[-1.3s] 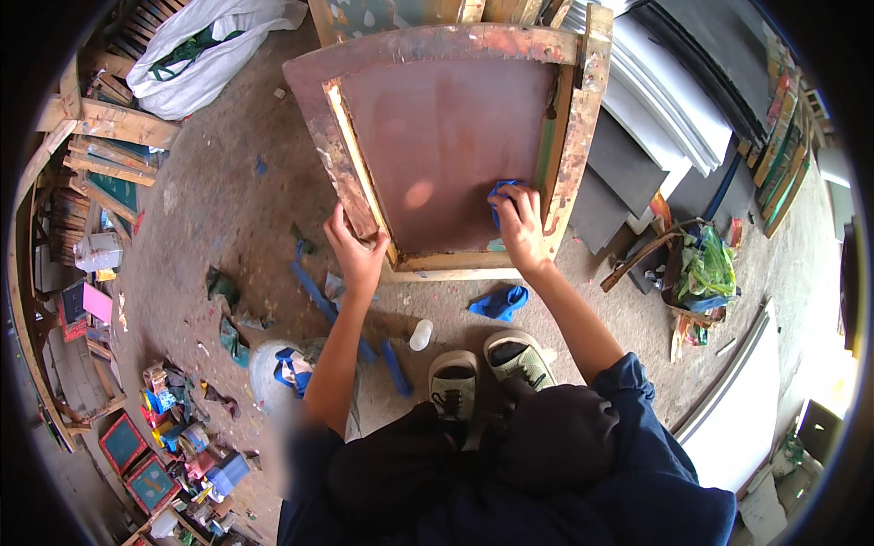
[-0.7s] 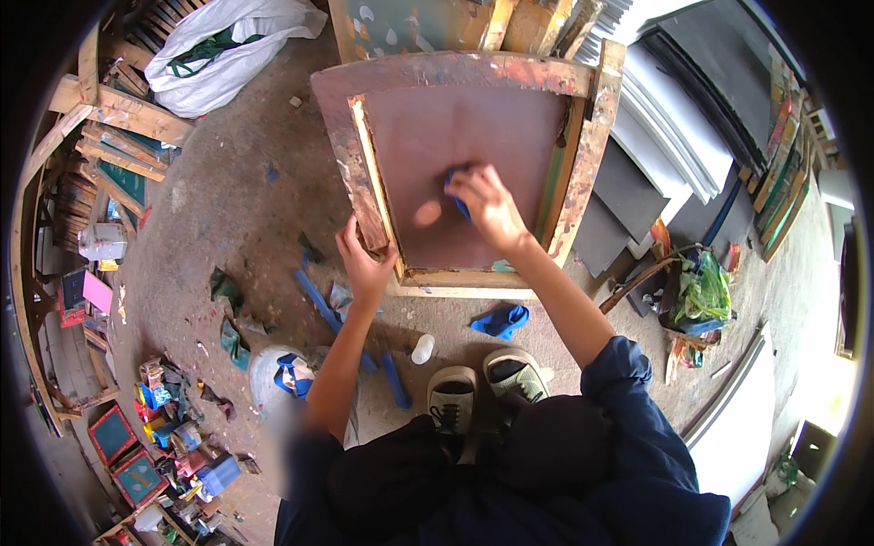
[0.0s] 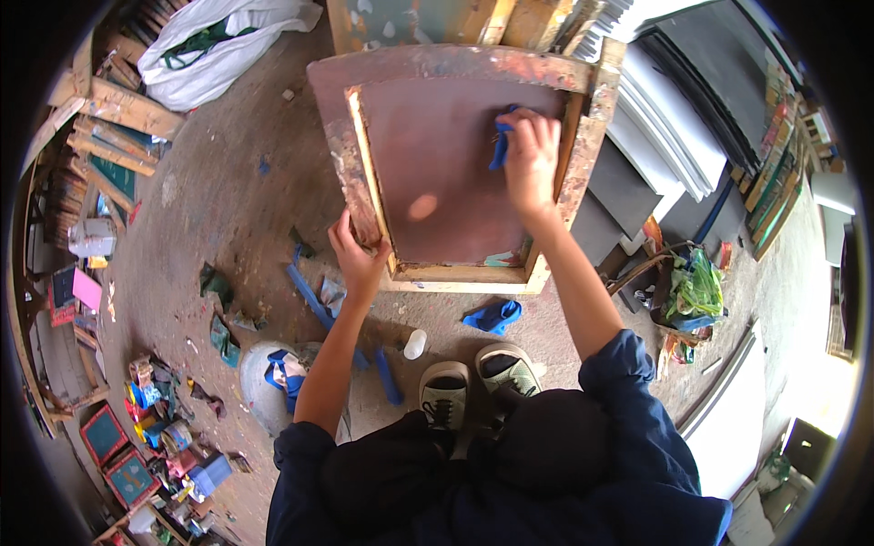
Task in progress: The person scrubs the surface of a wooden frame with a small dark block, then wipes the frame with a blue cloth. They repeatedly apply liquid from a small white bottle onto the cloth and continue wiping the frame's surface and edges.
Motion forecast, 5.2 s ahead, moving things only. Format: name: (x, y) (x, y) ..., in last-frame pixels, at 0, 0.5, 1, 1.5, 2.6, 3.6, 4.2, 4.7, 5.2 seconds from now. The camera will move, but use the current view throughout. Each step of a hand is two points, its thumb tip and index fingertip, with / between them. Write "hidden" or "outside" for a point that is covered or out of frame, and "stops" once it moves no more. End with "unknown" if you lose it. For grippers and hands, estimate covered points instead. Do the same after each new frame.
blue wiping cloth: (507, 135) (510, 179) (504, 154) (500, 130) (483, 205) (479, 250) (482, 293) (484, 327) (482, 340)
left hand: (384, 240)/(347, 209) (379, 244)/(342, 214) (381, 244)/(343, 215) (386, 243)/(347, 213) (389, 241)/(352, 211) (391, 241)/(353, 211) (390, 238)/(357, 208) (380, 214)/(374, 205) (362, 213)/(357, 207)
right hand: (514, 147)/(503, 137) (509, 196)/(506, 176) (513, 155)/(506, 140) (506, 140)/(496, 134) (487, 213)/(476, 204) (485, 250)/(475, 243) (485, 275)/(475, 269) (522, 309)/(515, 304) (556, 224)/(582, 198)

